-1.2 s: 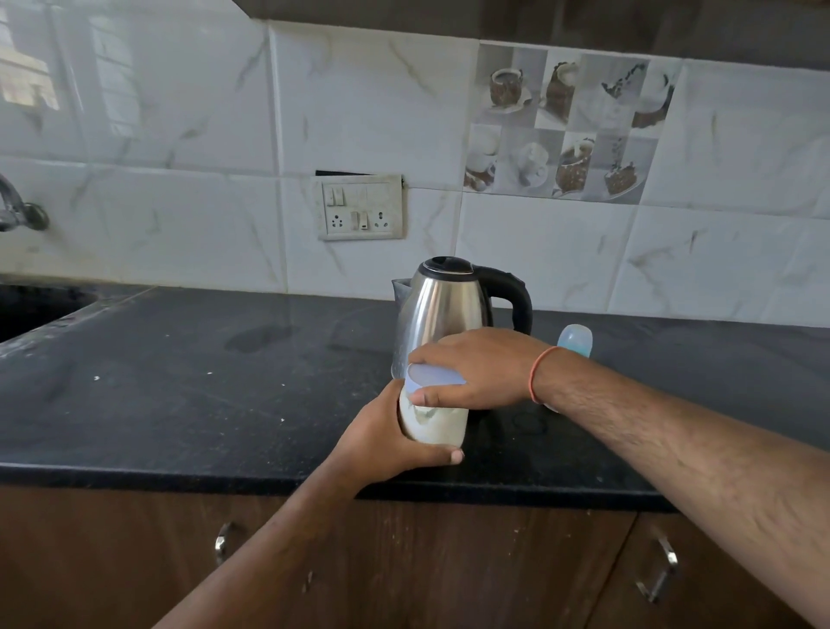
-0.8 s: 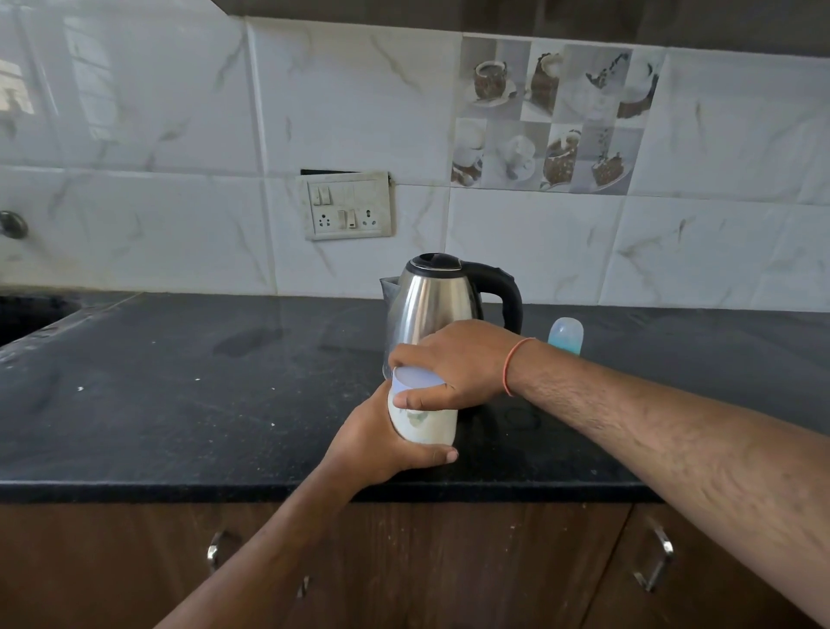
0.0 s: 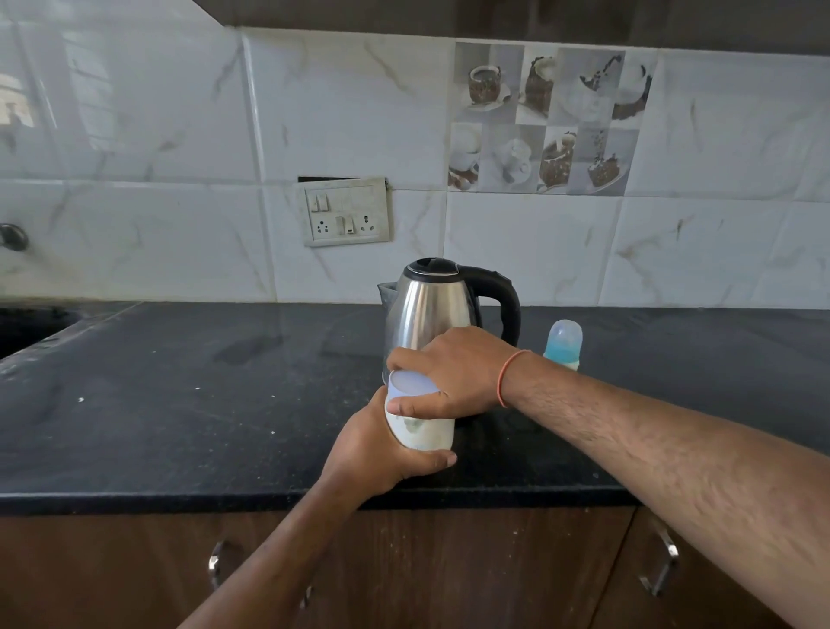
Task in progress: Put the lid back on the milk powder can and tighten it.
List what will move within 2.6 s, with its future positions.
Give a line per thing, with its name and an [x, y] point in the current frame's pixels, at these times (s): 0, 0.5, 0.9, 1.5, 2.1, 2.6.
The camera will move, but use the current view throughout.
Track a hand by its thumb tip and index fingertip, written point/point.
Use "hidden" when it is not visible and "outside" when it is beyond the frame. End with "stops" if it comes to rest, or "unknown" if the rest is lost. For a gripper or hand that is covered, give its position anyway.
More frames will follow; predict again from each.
clear jar of milk powder: [420, 423] [415, 419] [351, 405] [311, 374] [302, 366] [305, 364]
pale lavender jar lid: [416, 383] [416, 375] [348, 365] [307, 338] [298, 331] [301, 331]
left hand: [454, 462]/[416, 389] [444, 463]/[395, 382] [374, 445]/[331, 382] [325, 412]/[289, 368] [317, 398]/[284, 356] [321, 400]/[295, 359]
right hand: [390, 401]/[401, 371] [399, 396]/[407, 349] [524, 386]/[539, 364] [543, 396]/[568, 370] [539, 391]/[560, 364] [553, 389]/[571, 364]

